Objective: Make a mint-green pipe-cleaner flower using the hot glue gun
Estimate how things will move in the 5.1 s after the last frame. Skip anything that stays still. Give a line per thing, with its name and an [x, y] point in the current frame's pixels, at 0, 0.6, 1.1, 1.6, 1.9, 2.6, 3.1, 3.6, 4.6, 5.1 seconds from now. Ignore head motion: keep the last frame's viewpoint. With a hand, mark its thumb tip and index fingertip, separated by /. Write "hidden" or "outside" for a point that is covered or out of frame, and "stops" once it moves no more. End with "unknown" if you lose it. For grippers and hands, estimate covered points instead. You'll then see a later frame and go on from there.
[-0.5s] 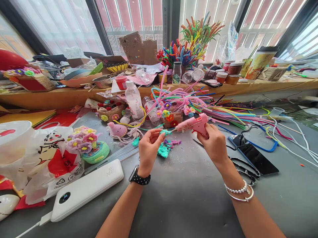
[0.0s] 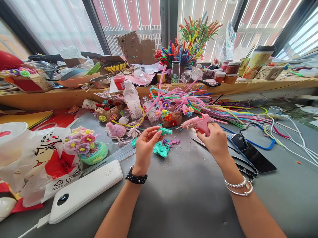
pink hot glue gun: [200, 124] [204, 133] [209, 138] stops
mint-green pipe-cleaner flower: [161, 149] [161, 149] [162, 151] [162, 153] [164, 154] [167, 132] [169, 132] stops
mint-green pipe-cleaner petal: [165, 131] [174, 146] [178, 156] [182, 142] [186, 139] [184, 134] [180, 136] [179, 137] [179, 136] hidden
left hand: [161, 133]/[159, 129] [173, 142]/[173, 141] [178, 149]/[175, 149] [163, 153]/[161, 146] [164, 152]/[160, 151] [166, 135]/[164, 131] [170, 136]/[167, 133] [170, 135]/[168, 132] stops
right hand: [198, 130]/[202, 130] [197, 131]/[201, 131] [181, 152]/[179, 152] [186, 144]/[186, 142] [189, 139]/[184, 133] [185, 136]/[188, 133] [180, 139]/[183, 135] [179, 140]/[181, 136] stops

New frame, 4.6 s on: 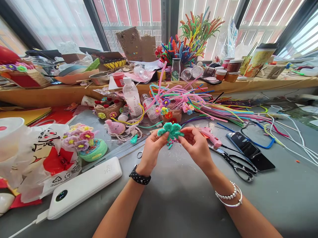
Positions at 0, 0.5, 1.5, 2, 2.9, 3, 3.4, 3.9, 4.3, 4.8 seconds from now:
left hand: [169, 133]/[169, 129] [169, 133]/[169, 129] [171, 135]/[170, 130] [169, 134]/[168, 130] [171, 136]/[170, 130] [172, 136]/[171, 131] [174, 137]/[172, 133] stops

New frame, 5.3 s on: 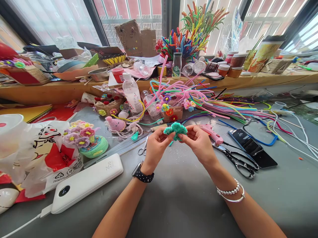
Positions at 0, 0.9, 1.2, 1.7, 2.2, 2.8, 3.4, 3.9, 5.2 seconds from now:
mint-green pipe-cleaner flower: [176, 130] [174, 131] [173, 130] [175, 132] [175, 129] [128, 122] [131, 120] [137, 120] [164, 132]
left hand: [175, 134]/[175, 130] [173, 132]/[171, 128] [168, 129]/[165, 125] [165, 125]/[167, 126] [171, 132]/[170, 128] [126, 118]/[125, 119] [133, 121]/[130, 113] [140, 121]/[134, 113] [167, 129]/[165, 123]
right hand: [178, 136]/[182, 133] [183, 131]/[181, 133] [181, 132]/[181, 133] [181, 132]/[181, 132] [178, 135]/[178, 131] [165, 135]/[165, 135] [134, 135]/[127, 131] [140, 132]/[137, 131] [172, 130]/[171, 128]

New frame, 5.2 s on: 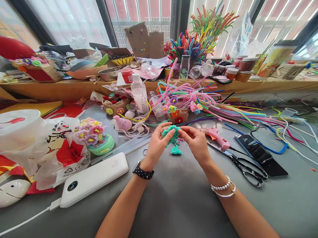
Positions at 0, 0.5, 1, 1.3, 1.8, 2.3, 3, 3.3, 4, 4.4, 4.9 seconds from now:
left hand: [174, 131]/[171, 125] [177, 133]/[177, 130] [176, 133]/[177, 130] [175, 133]/[177, 131] [175, 132]/[176, 131] [179, 134]/[178, 133] stops
right hand: [179, 131]/[177, 129] [182, 130]/[181, 128] [182, 130]/[181, 128] [183, 130]/[181, 127] [183, 130]/[181, 128] [182, 129]/[182, 135] [180, 130]/[187, 140] stops

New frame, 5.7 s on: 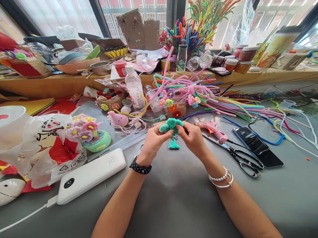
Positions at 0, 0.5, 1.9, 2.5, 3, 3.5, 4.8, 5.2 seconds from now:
mint-green pipe-cleaner flower: [171, 125] [171, 125] [169, 122] [166, 119] [161, 120] [158, 120] stops
mint-green pipe-cleaner petal: [173, 145] [173, 145] [173, 145] [173, 145] [172, 147] [175, 147] [182, 150] [175, 125]
left hand: [177, 131]/[174, 128] [177, 132]/[174, 129] [173, 127]/[173, 123] [167, 125]/[168, 121] [160, 119]/[164, 117] [158, 119]/[160, 118] [162, 122]/[160, 119] [163, 121]/[160, 118]
right hand: [177, 126]/[182, 135] [177, 127]/[181, 135] [178, 124]/[177, 130] [180, 123]/[177, 128] [174, 151]/[168, 147] [174, 149]/[172, 146] [184, 153]/[181, 150] [175, 130]/[179, 124]

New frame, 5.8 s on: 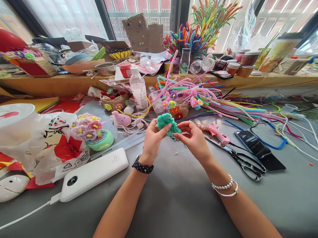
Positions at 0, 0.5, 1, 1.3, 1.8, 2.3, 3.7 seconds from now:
mint-green pipe-cleaner flower: [166, 123] [166, 124] [166, 124] [165, 126] [165, 128] [165, 129] [166, 136]
left hand: [172, 125]/[168, 120] [173, 126]/[168, 121] [173, 126]/[168, 121] [171, 128]/[167, 124] [157, 117]/[167, 128] [156, 116]/[167, 128] [168, 137]/[164, 133]
right hand: [173, 135]/[178, 128] [172, 136]/[180, 126] [172, 136]/[178, 128] [171, 137]/[176, 131] [168, 140]/[173, 134] [168, 139]/[173, 134] [179, 135]/[179, 131]

